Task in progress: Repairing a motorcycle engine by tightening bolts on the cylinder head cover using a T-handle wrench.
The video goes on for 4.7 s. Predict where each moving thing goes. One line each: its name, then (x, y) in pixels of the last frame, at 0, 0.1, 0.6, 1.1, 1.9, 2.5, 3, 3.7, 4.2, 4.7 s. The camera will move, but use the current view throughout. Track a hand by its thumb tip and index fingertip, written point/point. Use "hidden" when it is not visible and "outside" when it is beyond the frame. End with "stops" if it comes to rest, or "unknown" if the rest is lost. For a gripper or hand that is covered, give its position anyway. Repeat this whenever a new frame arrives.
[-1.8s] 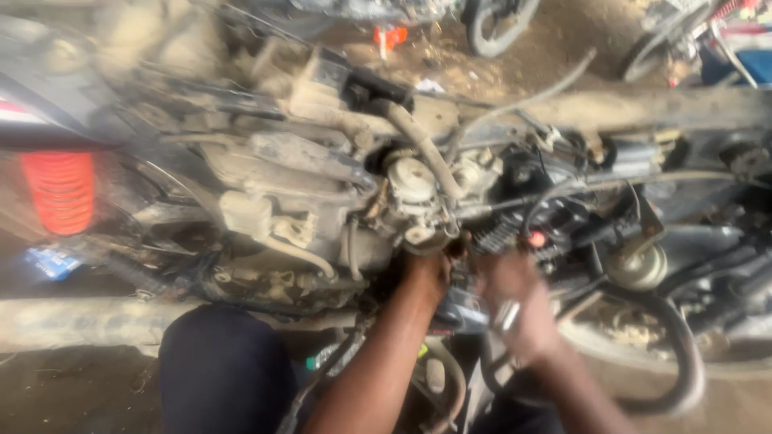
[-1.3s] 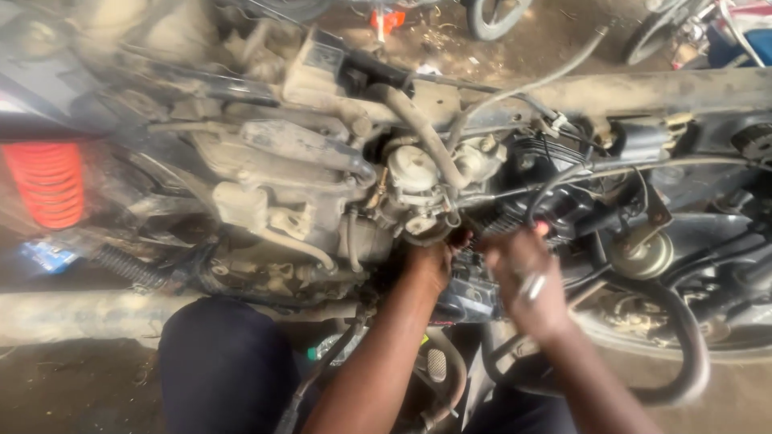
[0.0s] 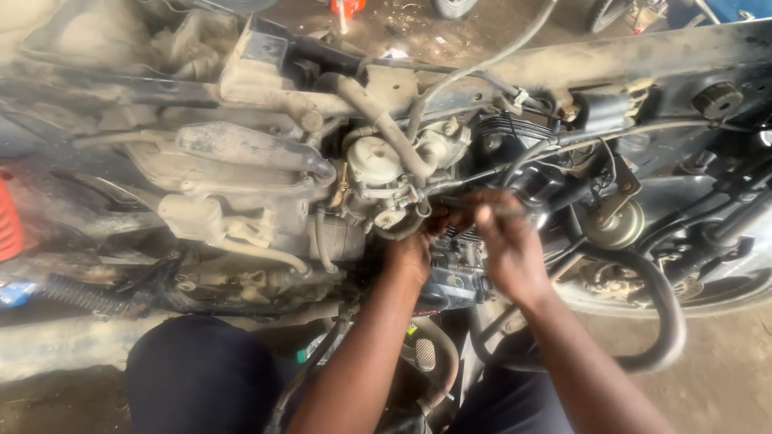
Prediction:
silver L-shaped socket wrench: (482, 207) (475, 243) (446, 264) (450, 264) (452, 266) (488, 217) (475, 251) (479, 226) (481, 232) (452, 260)
right hand: (475, 223)/(466, 220) (457, 244)/(454, 247) (463, 268)/(448, 266) (455, 279)/(445, 272) (451, 274)/(450, 269) (472, 226)/(469, 218) (467, 255)/(457, 250) (468, 239)/(461, 231) (467, 238)/(459, 237) (451, 263)/(449, 255)

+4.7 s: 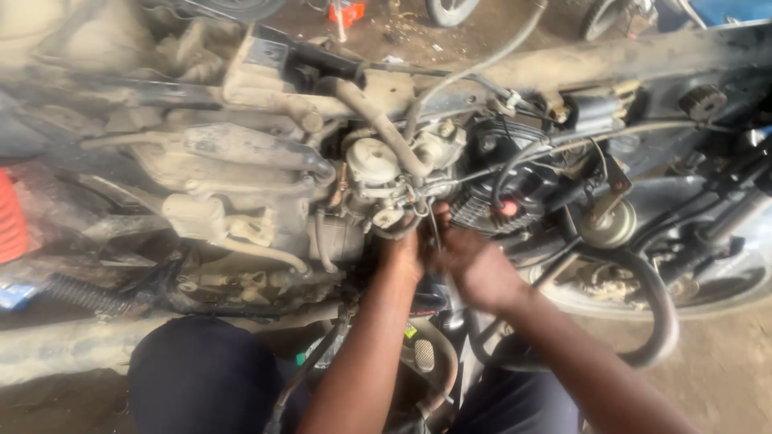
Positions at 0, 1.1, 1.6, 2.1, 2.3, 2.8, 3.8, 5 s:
silver L-shaped socket wrench: (443, 259) (431, 267) (462, 217) (445, 261) (455, 248) (488, 250) (506, 246) (603, 267)
left hand: (419, 198)/(430, 201) (418, 191)/(424, 197) (416, 196)/(425, 202) (416, 196)/(429, 201) (416, 198)/(434, 200) (459, 240)/(439, 198) (439, 226)/(429, 205) (445, 177)/(423, 170)
right hand: (442, 262)/(440, 254) (441, 302)/(438, 293) (463, 226)/(466, 221) (434, 283)/(442, 291) (443, 276)/(457, 284) (476, 276)/(491, 291) (506, 267)/(505, 259) (609, 302)/(612, 300)

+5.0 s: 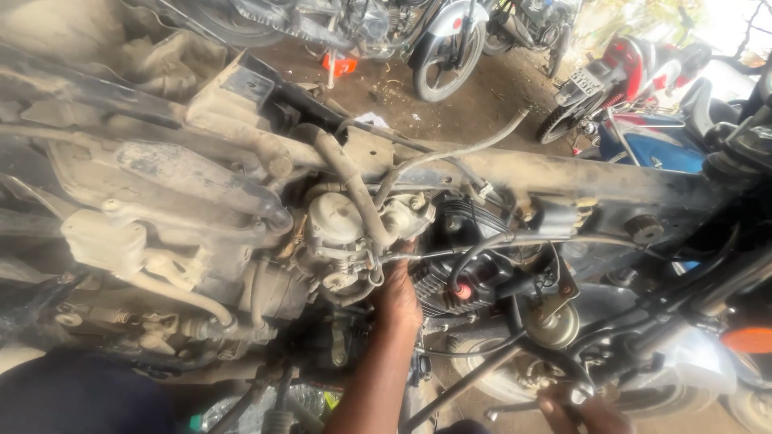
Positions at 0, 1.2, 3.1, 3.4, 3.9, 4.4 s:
silver L-shaped socket wrench: (545, 359) (394, 258) (472, 332) (461, 300) (451, 292) (416, 299)
left hand: (410, 239)/(388, 228) (386, 262)/(390, 252) unknown
right hand: (548, 398)/(550, 396) (398, 286)/(406, 262) (464, 332)/(454, 340) (443, 289)/(441, 298) (449, 289)/(435, 290) (399, 330)/(414, 335)

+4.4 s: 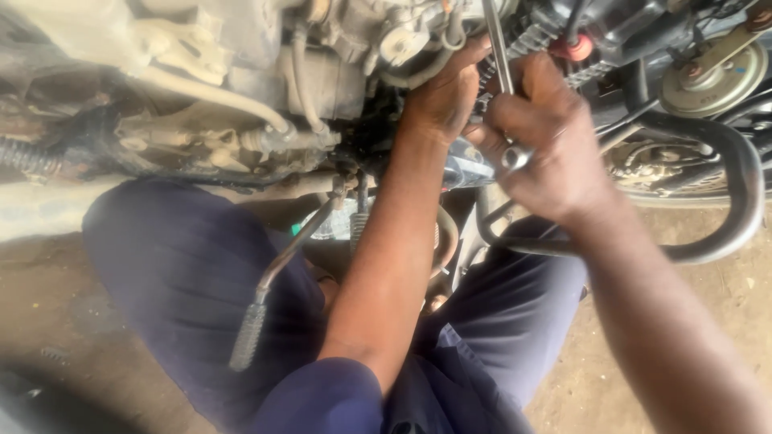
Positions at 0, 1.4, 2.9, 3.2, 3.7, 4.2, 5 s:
silver L-shaped socket wrench: (503, 70) (576, 43) (489, 75) (503, 76) (547, 63) (566, 65) (497, 80)
right hand: (477, 118)/(499, 123) (560, 64)/(530, 68) (496, 110)/(499, 112) (523, 72)/(512, 74) (513, 95)/(511, 89) (568, 59)/(558, 52) (516, 99)/(507, 97)

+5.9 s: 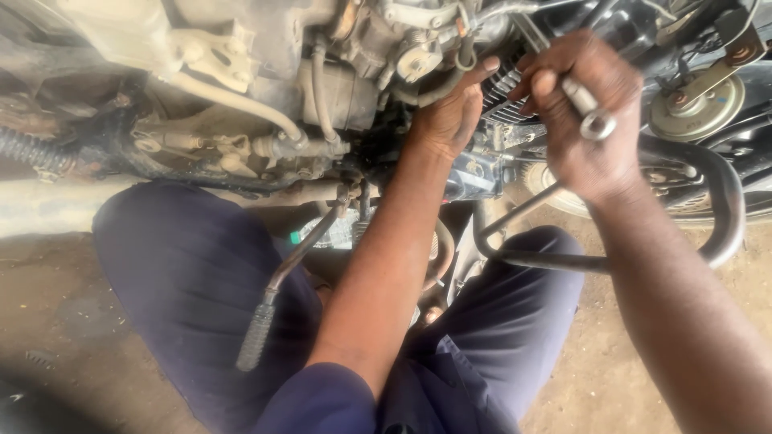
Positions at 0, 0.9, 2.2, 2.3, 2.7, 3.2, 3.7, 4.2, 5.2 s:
silver L-shaped socket wrench: (557, 65) (580, 56) (553, 90) (590, 63) (554, 83) (500, 100) (596, 49) (492, 99) (509, 96)
left hand: (492, 65)/(475, 47) (499, 73)/(475, 30) (492, 73)/(483, 50) (494, 76)/(476, 42) (483, 79)/(469, 60) (486, 73)/(478, 47) (495, 77)/(479, 34) (488, 72)/(477, 42) (493, 72)/(475, 35)
right hand: (544, 66)/(536, 76) (551, 80)/(544, 77) (547, 70)/(559, 79) (553, 67)/(543, 82) (512, 103)/(504, 106) (509, 106)/(501, 115) (549, 68)/(529, 72) (499, 110)/(494, 111) (516, 95)/(510, 98)

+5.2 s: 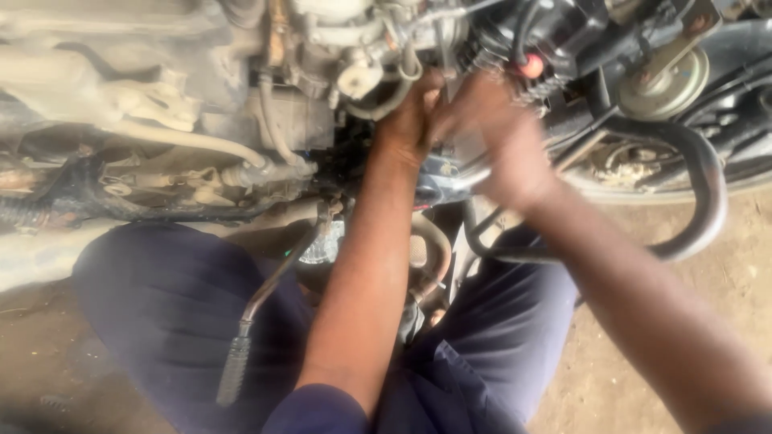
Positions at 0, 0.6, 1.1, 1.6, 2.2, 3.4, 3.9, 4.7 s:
silver L-shaped socket wrench: (458, 101) (528, 40) (444, 98) (524, 64) (466, 104) (524, 45) (445, 101) (458, 102)
left hand: (450, 75)/(432, 38) (451, 78)/(417, 29) (443, 70)/(433, 55) (449, 75)/(427, 49) (449, 73)/(440, 53) (446, 79)/(422, 38) (439, 76)/(429, 58) (449, 73)/(429, 40)
right hand: (466, 99)/(459, 104) (489, 75)/(477, 74) (448, 104)/(445, 113) (482, 87)/(473, 79) (456, 109)/(458, 108) (484, 75)/(476, 77) (454, 110)/(454, 108) (463, 122)/(455, 116)

